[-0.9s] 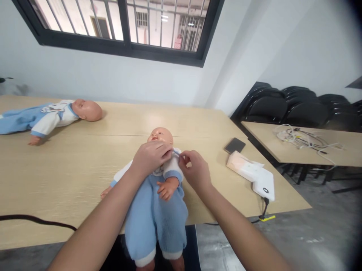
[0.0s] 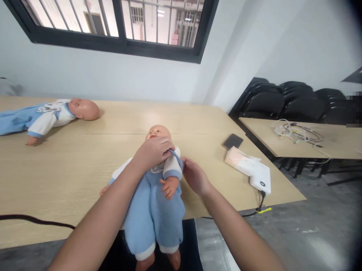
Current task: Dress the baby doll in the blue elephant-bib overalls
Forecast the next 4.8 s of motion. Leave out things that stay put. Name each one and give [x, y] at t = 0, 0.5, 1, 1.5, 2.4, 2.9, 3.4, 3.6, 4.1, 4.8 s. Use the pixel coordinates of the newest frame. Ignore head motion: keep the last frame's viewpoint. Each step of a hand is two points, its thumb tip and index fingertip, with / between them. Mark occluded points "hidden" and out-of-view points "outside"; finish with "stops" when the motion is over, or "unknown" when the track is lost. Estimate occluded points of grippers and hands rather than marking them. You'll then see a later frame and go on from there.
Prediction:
blue elephant-bib overalls: [154, 197] [151, 198] [151, 199] [154, 206] [159, 207] [159, 205] [154, 201] [153, 198] [154, 198] [156, 196]
left hand: [169, 150]/[173, 150] [175, 148]/[180, 153] [162, 169]/[178, 165] [169, 191]/[184, 183] [170, 194]/[180, 183] [173, 197]/[183, 184] [165, 178]/[170, 165] [174, 170]/[177, 155] [176, 175]/[173, 150] [173, 164]/[173, 152]
right hand: [183, 164]/[180, 166] [177, 160]/[174, 165] [177, 157]/[175, 166] [176, 150]/[177, 160] [165, 153]/[170, 160] [171, 155]/[173, 158] [169, 152]/[171, 154] [176, 159]/[173, 150] [194, 152]/[192, 146] [179, 171]/[177, 175]

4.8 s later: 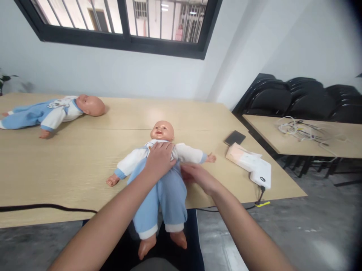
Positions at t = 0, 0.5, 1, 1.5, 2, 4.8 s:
baby doll: [161, 167] [161, 164] [161, 163] [166, 162] stops
blue elephant-bib overalls: [159, 187] [160, 179] [161, 179] [169, 179] [168, 177] [166, 173]
left hand: [175, 158]/[175, 146] [149, 142]/[155, 138] [142, 144]/[146, 142] [147, 145]/[151, 143] [150, 138]/[149, 138] [142, 145]/[149, 148]
right hand: [181, 164]/[178, 168] [177, 150]/[176, 147] [177, 150]/[175, 147] [180, 149]/[175, 143] [181, 146]/[177, 141] [127, 156]/[125, 156]

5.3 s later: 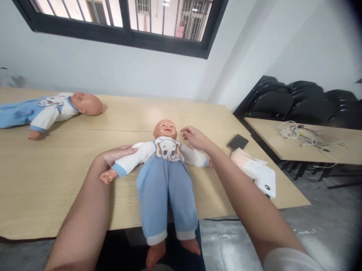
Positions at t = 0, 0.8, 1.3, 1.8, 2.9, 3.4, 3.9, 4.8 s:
baby doll: [166, 166] [160, 168] [158, 171] [158, 172] [156, 171] [159, 172] [157, 171] [159, 168]
blue elephant-bib overalls: [166, 184] [155, 186] [154, 190] [153, 190] hidden hidden hidden [158, 183]
left hand: [139, 148]/[141, 150] [142, 147]/[142, 140] [195, 171]/[195, 173] [195, 172]/[196, 174] [192, 164]/[194, 153] [195, 170]/[203, 162] [194, 176]/[201, 160] [157, 179]/[146, 160]
right hand: [184, 134]/[178, 133] [181, 153]/[179, 152] [179, 154]/[183, 158] [176, 153]/[179, 157] unknown

